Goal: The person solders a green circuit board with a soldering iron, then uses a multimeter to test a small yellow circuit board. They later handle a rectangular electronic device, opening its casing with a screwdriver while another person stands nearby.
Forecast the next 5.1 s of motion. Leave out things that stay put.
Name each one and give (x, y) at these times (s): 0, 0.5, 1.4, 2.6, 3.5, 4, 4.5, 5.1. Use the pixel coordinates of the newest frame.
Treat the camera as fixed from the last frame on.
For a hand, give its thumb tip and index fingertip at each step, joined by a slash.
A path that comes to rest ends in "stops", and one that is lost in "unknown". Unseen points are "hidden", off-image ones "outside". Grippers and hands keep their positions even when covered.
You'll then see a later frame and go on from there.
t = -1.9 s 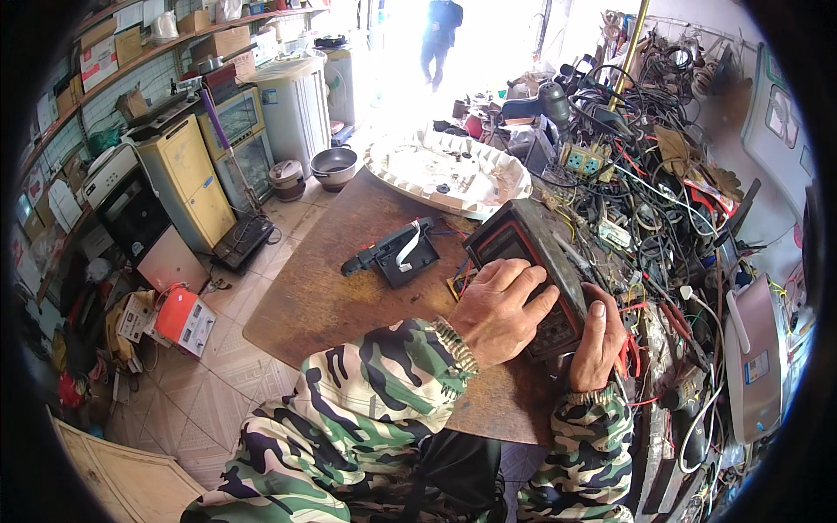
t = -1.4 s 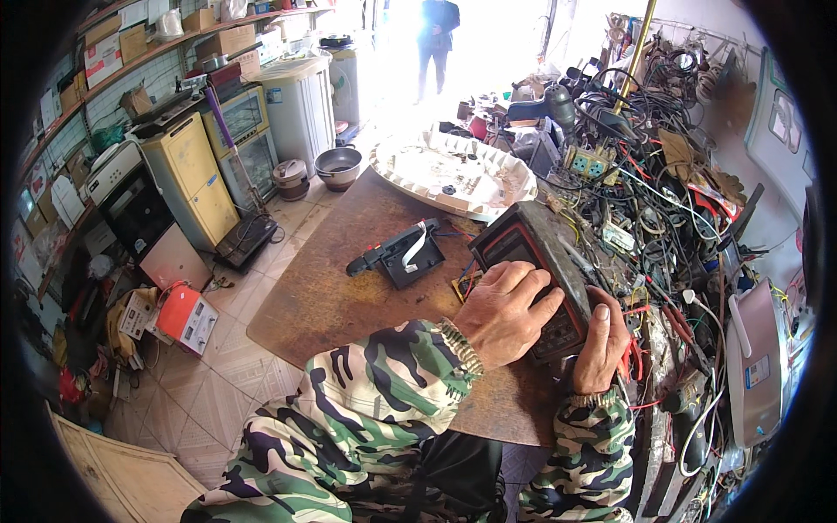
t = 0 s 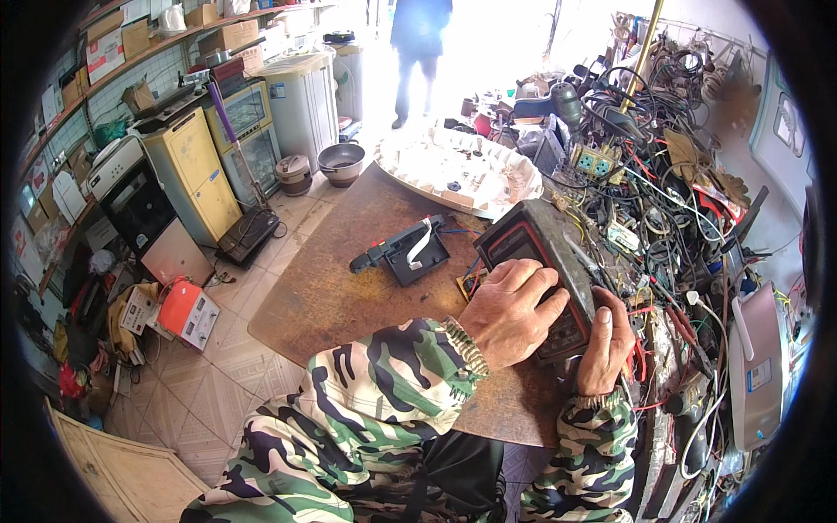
multimeter in grey metal case: (540, 278) (541, 281) (539, 281) (540, 280) (537, 279) (541, 285) (534, 295) (537, 304)
left hand: (545, 320)/(562, 293) (547, 310)/(552, 291) (543, 295)/(540, 285) (543, 294)/(539, 285) (535, 285)/(528, 280) (497, 243)/(491, 228) (489, 219)/(480, 215) (492, 216)/(484, 230)
right hand: (603, 307)/(598, 289) (585, 314)/(594, 290) (576, 323)/(594, 295) (576, 324)/(594, 296) (571, 325)/(589, 295) (558, 334)/(587, 298) (534, 359)/(580, 304) (567, 357)/(611, 304)

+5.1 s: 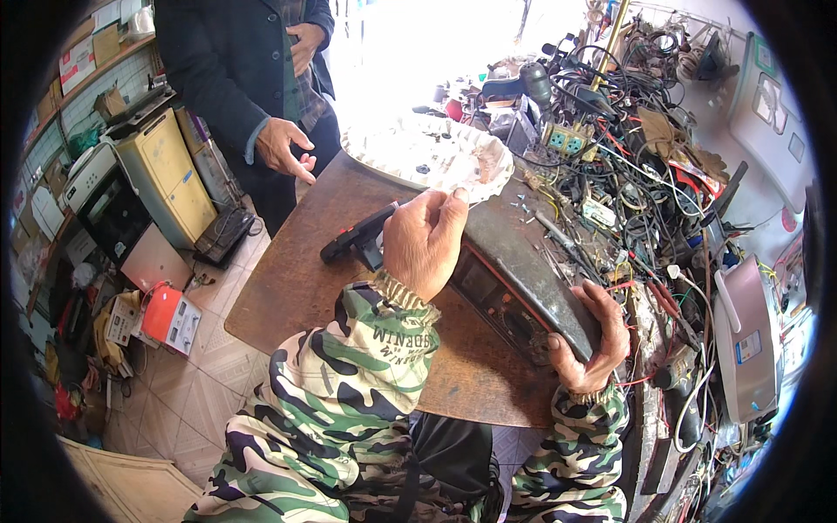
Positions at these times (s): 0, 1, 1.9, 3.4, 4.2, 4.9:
multimeter in grey metal case: (513, 284) (500, 285) (496, 287) (490, 290) (495, 293) (478, 286)
left hand: (462, 196)/(455, 212) (456, 201)/(441, 214) (432, 290)/(428, 255) (437, 279)/(428, 260) (431, 282)/(423, 264) (413, 269)/(418, 260)
right hand: (547, 336)/(590, 280) (526, 335)/(561, 292) (530, 337)/(553, 289) (522, 350)/(548, 295) (518, 287)/(503, 262) (486, 321)/(492, 240)

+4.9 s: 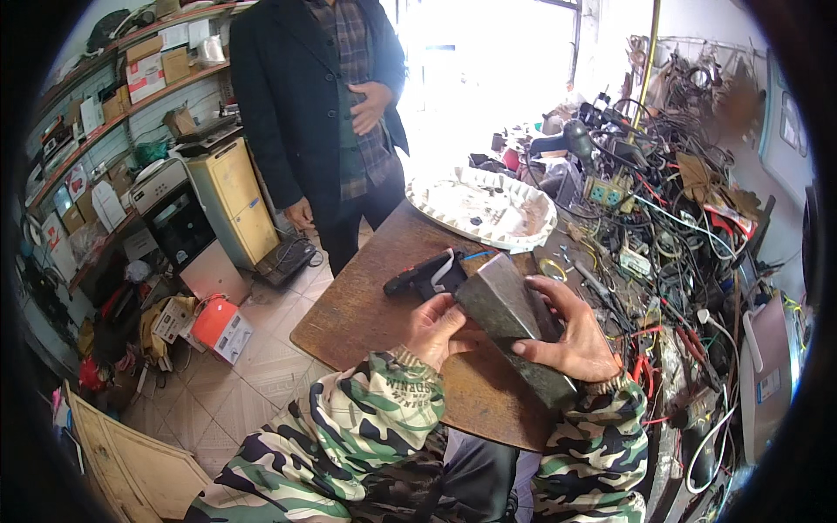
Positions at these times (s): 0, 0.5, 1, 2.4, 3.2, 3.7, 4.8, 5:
multimeter in grey metal case: (515, 323) (506, 312) (504, 313) (503, 311) (507, 322) (503, 322) (521, 321) (520, 319)
left hand: (462, 305)/(467, 298) (456, 305)/(472, 278) (452, 311)/(470, 283) (446, 303)/(470, 271) (461, 299)/(469, 269) (454, 303)/(466, 272) (478, 296)/(476, 257) (477, 299)/(481, 257)
right hand: (518, 351)/(530, 284) (514, 366)/(529, 285) (514, 368)/(526, 291) (511, 363)/(527, 288) (522, 353)/(526, 285) (510, 362)/(524, 291) (534, 353)/(546, 278) (529, 351)/(545, 274)

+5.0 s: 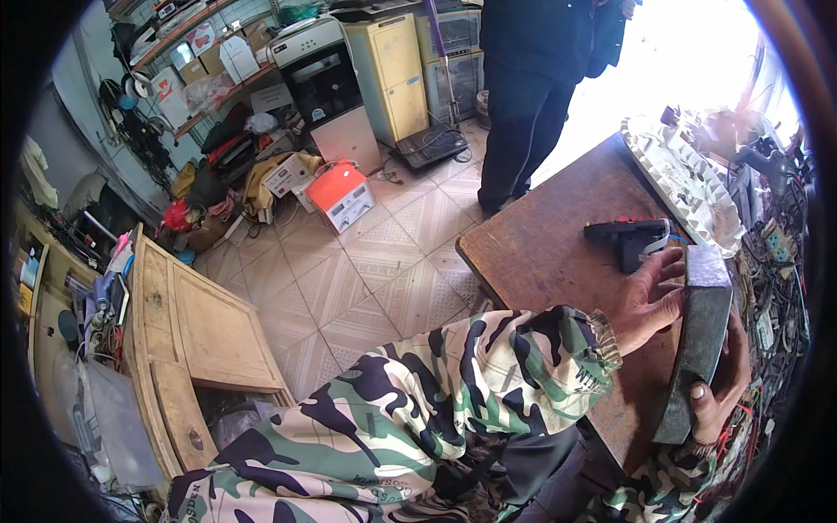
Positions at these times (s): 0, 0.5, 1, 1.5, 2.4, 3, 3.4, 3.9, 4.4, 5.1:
multimeter in grey metal case: (700, 340) (699, 345) (682, 325) (697, 320) (700, 307) (683, 303) (687, 294) (675, 292) (703, 287) (728, 321)
left hand: (683, 298)/(689, 248) (682, 299)/(683, 259) (654, 270)/(660, 251) (657, 278)/(659, 257) (649, 257)/(650, 259) (636, 242)/(657, 237) (653, 276)/(658, 245) (653, 277)/(650, 246) (659, 279)/(660, 241) (733, 342)/(726, 224)
right hand: (702, 385)/(730, 302) (698, 389)/(724, 307) (660, 419)/(702, 324) (726, 387)/(710, 321) (746, 363)/(736, 325) (686, 397)/(729, 337) (681, 401)/(721, 324) (682, 388)/(708, 321) (732, 369)/(719, 319) (708, 395)/(720, 312)

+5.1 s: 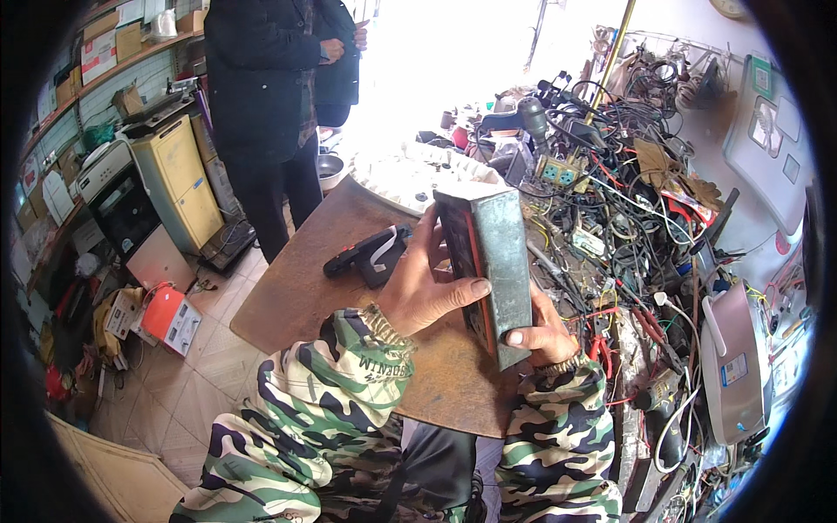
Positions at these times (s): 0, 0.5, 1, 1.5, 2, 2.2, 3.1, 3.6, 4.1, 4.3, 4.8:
multimeter in grey metal case: (489, 271) (509, 267) (503, 266) (510, 265) (511, 265) (504, 264) (509, 263) (510, 267) (504, 269) (501, 268) (488, 268)
left hand: (491, 287)/(445, 197) (498, 290)/(466, 210) (497, 288)/(471, 218) (487, 299)/(483, 221) (492, 309)/(474, 218) (495, 302)/(478, 218) (492, 265)/(467, 229) (492, 261)/(464, 214) (482, 255)/(460, 219) (471, 253)/(457, 220) (460, 251)/(450, 215)
right hand: (510, 337)/(492, 266) (539, 303)/(513, 268) (534, 304)/(511, 267) (543, 301)/(511, 266) unknown

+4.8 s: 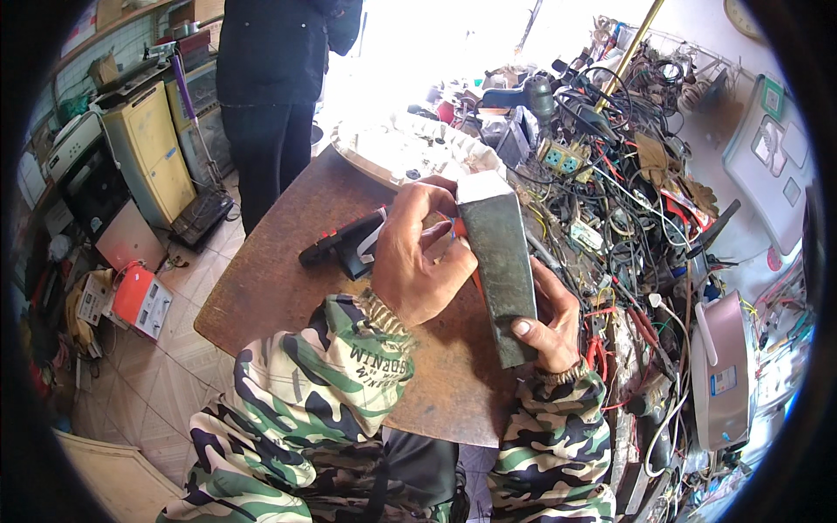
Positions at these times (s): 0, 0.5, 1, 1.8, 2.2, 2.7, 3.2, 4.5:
multimeter in grey metal case: (497, 265) (495, 271) (502, 269) (487, 278) (533, 277) (550, 248) (534, 253) (511, 260)
left hand: (468, 245)/(459, 202) (450, 237)/(465, 178) (482, 240)/(463, 173) (455, 262)/(472, 191) (511, 270)/(495, 194) (542, 291)/(513, 199) (537, 301)/(511, 208) (503, 315)/(475, 202)
right hand: (513, 330)/(521, 257) (513, 336)/(520, 260) (526, 332)/(519, 256) (504, 346)/(512, 260) (550, 336)/(533, 280) (535, 272)/(557, 196) (497, 284)/(550, 205) (480, 314)/(523, 206)

